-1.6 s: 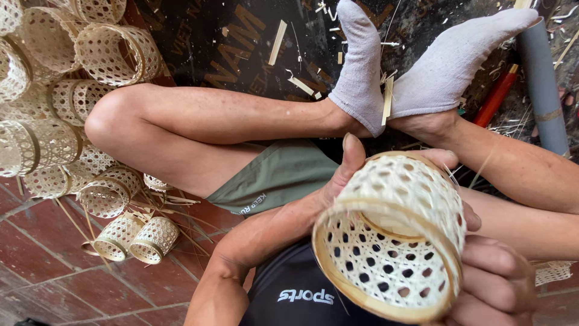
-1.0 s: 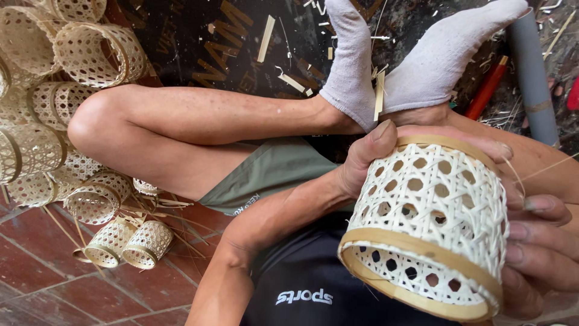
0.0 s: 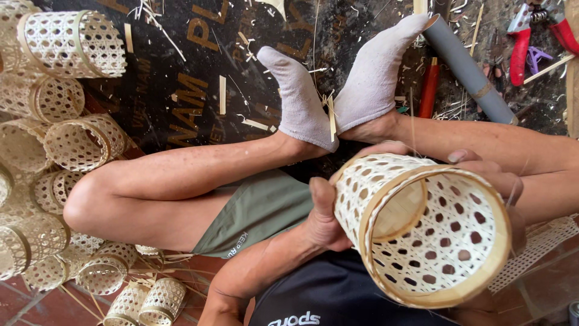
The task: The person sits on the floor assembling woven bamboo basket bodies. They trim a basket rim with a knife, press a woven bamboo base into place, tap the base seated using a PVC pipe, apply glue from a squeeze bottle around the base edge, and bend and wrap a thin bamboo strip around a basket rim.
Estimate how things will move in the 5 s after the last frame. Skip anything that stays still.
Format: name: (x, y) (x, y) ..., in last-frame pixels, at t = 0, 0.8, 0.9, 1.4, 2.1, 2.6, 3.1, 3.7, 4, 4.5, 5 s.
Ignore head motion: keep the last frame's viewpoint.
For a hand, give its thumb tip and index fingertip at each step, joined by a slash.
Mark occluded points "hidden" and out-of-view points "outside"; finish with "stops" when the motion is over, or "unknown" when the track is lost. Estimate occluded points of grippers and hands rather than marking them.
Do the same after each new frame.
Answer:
woven bamboo basket with base: (422, 228) (378, 198) (388, 184) (363, 118) (416, 236) (402, 240) (389, 165) (330, 57) (339, 61) (343, 56) (345, 53)
gray PVC pipe: (469, 71) (469, 71) (469, 71) (469, 71) (469, 71) (469, 71) (469, 71) (489, 91) (462, 30) (413, 77) (372, 66)
left hand: (310, 184)/(400, 156) (277, 193)/(342, 126) (299, 195)/(353, 133) (347, 167)/(366, 118) (392, 251)/(372, 158) (391, 239)/(388, 168) (321, 175)/(342, 110) (311, 44)/(306, 25) (316, 49)/(311, 43) (326, 43)/(320, 40) (328, 43)/(321, 43)
right hand: (443, 245)/(509, 224) (410, 241)/(483, 194) (409, 231)/(472, 172) (399, 172)/(419, 93) (403, 218)/(441, 176) (410, 217)/(434, 188) (410, 171)/(426, 156) (402, 54)/(411, 26) (455, 36)/(479, 11) (419, 117)/(438, 72) (380, 69)/(381, 47)

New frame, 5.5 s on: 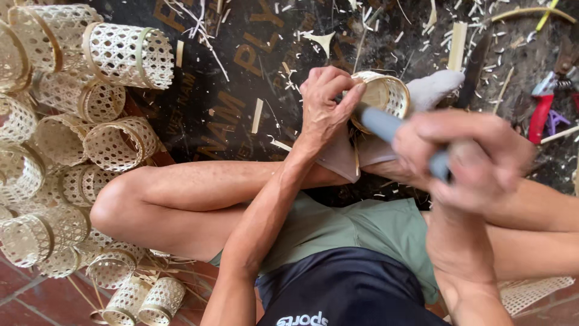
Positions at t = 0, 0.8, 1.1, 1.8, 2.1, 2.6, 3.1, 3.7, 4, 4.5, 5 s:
woven bamboo basket with base: (380, 102) (371, 100) (367, 98) (361, 102) (382, 98) (378, 88) (353, 70) (354, 99) (353, 103) (356, 107) (370, 132)
gray PVC pipe: (403, 136) outside (477, 116) (508, 118) (532, 120) stops
glue squeeze bottle with red cap: hidden hidden hidden outside (460, 58) (466, 68) (476, 187) (398, 198) (409, 187) (427, 171) (438, 176)
left hand: (362, 87)/(357, 86) (354, 83)/(350, 81) (345, 83)/(342, 78) (344, 95)/(339, 82) (362, 90)/(354, 84) (358, 55)/(382, 57) (283, 87)/(358, 56) (276, 117)/(341, 82) (278, 119)/(344, 87) (289, 133)/(343, 95) (319, 172)/(361, 116)
right hand: (474, 131)/(439, 114) outside (478, 16)/(487, 21) outside (451, 68)/(465, 35) (452, 80)/(472, 40) (440, 196)/(515, 153) (427, 206)/(433, 179) (417, 206)/(431, 181) (450, 190)/(482, 180) (456, 187)/(484, 179)

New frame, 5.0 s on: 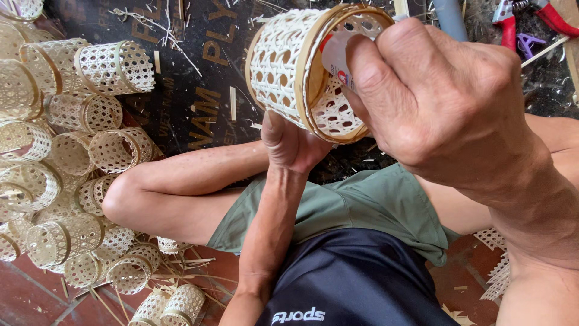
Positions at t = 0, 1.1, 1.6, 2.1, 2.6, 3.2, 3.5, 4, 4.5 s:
woven bamboo basket with base: (315, 72) (307, 118) (312, 117) (275, 67) (319, 84) (330, 82) (326, 84) (320, 87) (341, 91)
glue squeeze bottle with red cap: (339, 54) (313, 110) (321, 119) (453, 86) (436, 95) (400, 136) (413, 133) (450, 120) (454, 98)
left hand: (273, 115)/(310, 65) (276, 120)/(318, 74) (282, 119)/(322, 71) (309, 114)/(205, 49) (351, 133)/(265, 53) (364, 128)/(286, 66) (362, 125)/(284, 71) (356, 114)/(304, 85) (367, 137)/(298, 57)
right hand: (367, 68)/(368, 35) (334, 121)/(329, 93) (344, 129)/(355, 98) (443, 111)/(473, 80) (435, 119)/(465, 66) (408, 153)/(403, 105) (428, 151)/(426, 103) (454, 142)/(448, 91) (446, 120)/(458, 59)

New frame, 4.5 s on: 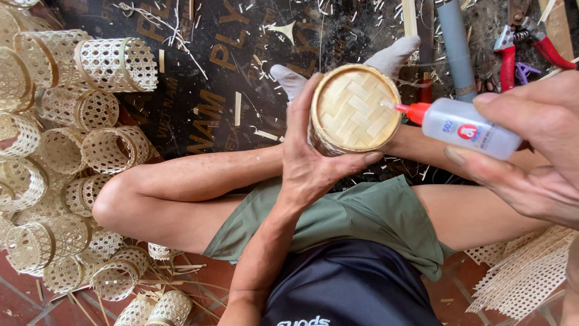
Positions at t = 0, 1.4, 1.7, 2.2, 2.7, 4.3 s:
woven bamboo basket with base: (355, 110) (376, 138) (244, 91) (335, 78) (355, 100) outside
glue squeeze bottle with red cap: (466, 128) (429, 126) (421, 62) (455, 99) (436, 122) hidden
left hand: (377, 156)/(314, 74) (369, 186)/(342, 94) (286, 117)/(197, 69) (351, 134)/(311, 69) (361, 146)/(326, 69) outside
right hand: (455, 147)/(474, 93) (432, 144)/(454, 104) (430, 71)/(428, 46) (459, 115)/(454, 71) (445, 137)/(425, 102) unknown

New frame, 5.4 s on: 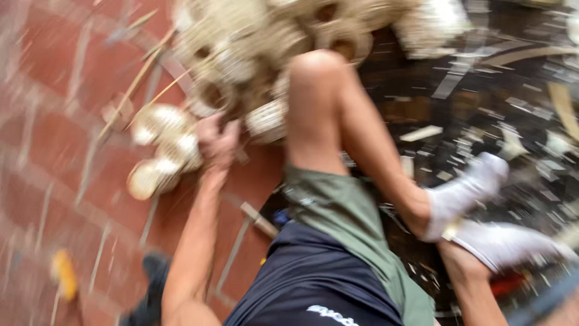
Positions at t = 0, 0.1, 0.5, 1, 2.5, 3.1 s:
open woven bamboo basket body: (214, 92) (202, 93) (150, 94) (473, 88) (512, 44) (512, 44)
left hand: (226, 127)/(215, 115) (226, 115)/(214, 106) (187, 103)/(179, 101) (449, 111)/(452, 106) (450, 285)/(454, 278) (495, 198)/(496, 186)

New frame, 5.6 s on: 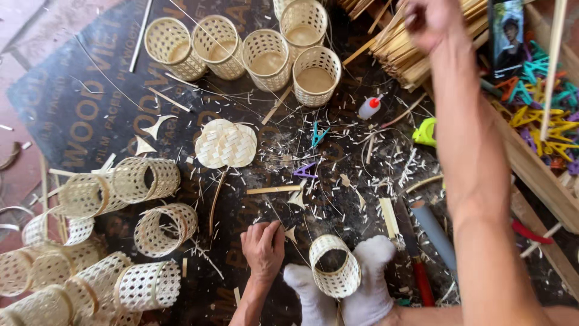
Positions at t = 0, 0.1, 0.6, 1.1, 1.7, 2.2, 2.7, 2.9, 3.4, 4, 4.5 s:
gray PVC pipe: (436, 237) (436, 237) (436, 237) (436, 237) (436, 237) (436, 237) (436, 237) (436, 237) (437, 226) (373, 265) (352, 277)
long thin bamboo strip: hidden (391, 42) (455, 208) (503, 296) (478, 316) (432, 285) (509, 206) (531, 183) outside (492, 287) outside
left hand: (280, 226)/(277, 222) (278, 221)/(276, 218) (313, 269)/(322, 258) outside outside (300, 303)/(305, 295) outside outside (445, 230)/(444, 221) (356, 290)/(365, 246) (326, 285)/(357, 282)

